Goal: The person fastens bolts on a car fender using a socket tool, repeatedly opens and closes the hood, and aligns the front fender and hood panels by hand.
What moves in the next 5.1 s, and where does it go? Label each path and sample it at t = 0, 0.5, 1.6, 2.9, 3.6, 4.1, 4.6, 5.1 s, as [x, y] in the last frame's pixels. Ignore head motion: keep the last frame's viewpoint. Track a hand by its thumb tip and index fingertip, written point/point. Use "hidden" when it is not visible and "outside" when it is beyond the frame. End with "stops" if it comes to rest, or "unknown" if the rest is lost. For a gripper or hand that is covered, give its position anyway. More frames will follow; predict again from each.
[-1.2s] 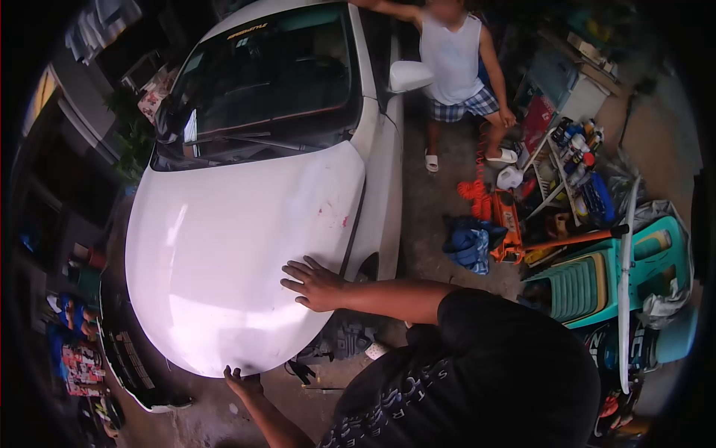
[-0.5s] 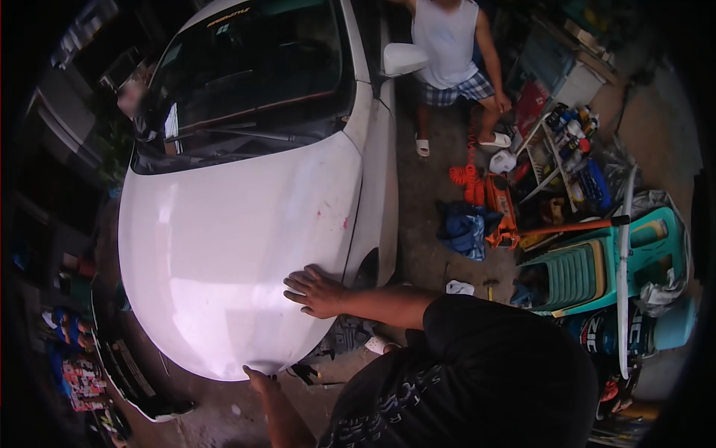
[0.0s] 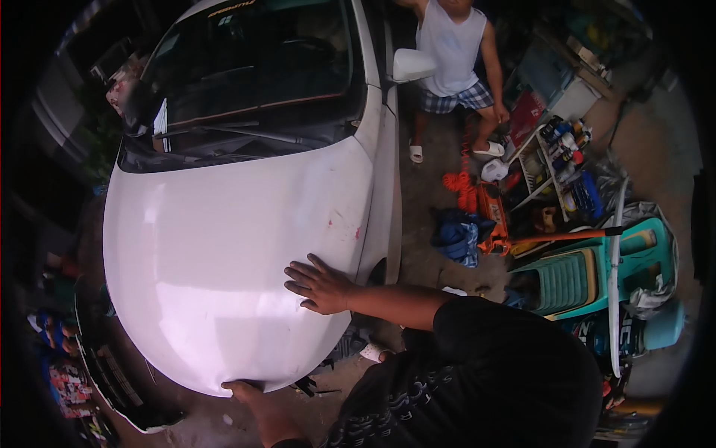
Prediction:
white car hood: [233, 258] [235, 258] [238, 271] [219, 250] [210, 254] [215, 253] [232, 267] [232, 267]
left hand: [221, 382]/[240, 388] [216, 381]/[232, 388] [350, 251]/[322, 232] [366, 149]/[347, 136] [375, 152]/[355, 125] [370, 151]/[360, 136] [344, 281]/[325, 259] outside
right hand: [303, 304]/[288, 283] [304, 308]/[288, 285] [321, 182]/[303, 160] [478, 278]/[480, 266] [461, 265]/[461, 258] [456, 269]/[455, 259] [443, 275]/[440, 266] [348, 354]/[333, 340]

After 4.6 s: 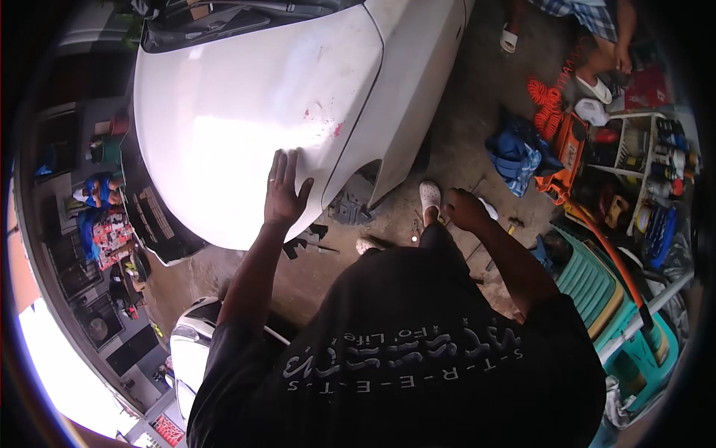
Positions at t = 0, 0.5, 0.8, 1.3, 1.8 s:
left hand: [309, 181]/[292, 153] [278, 341]/[274, 338] [286, 371]/[287, 373] [227, 322]/[230, 321] [165, 243]/[166, 241]
right hand: [446, 208]/[450, 194] [301, 252]/[290, 235] [248, 242]/[230, 214] [236, 241]/[217, 206] [213, 255]/[219, 241]

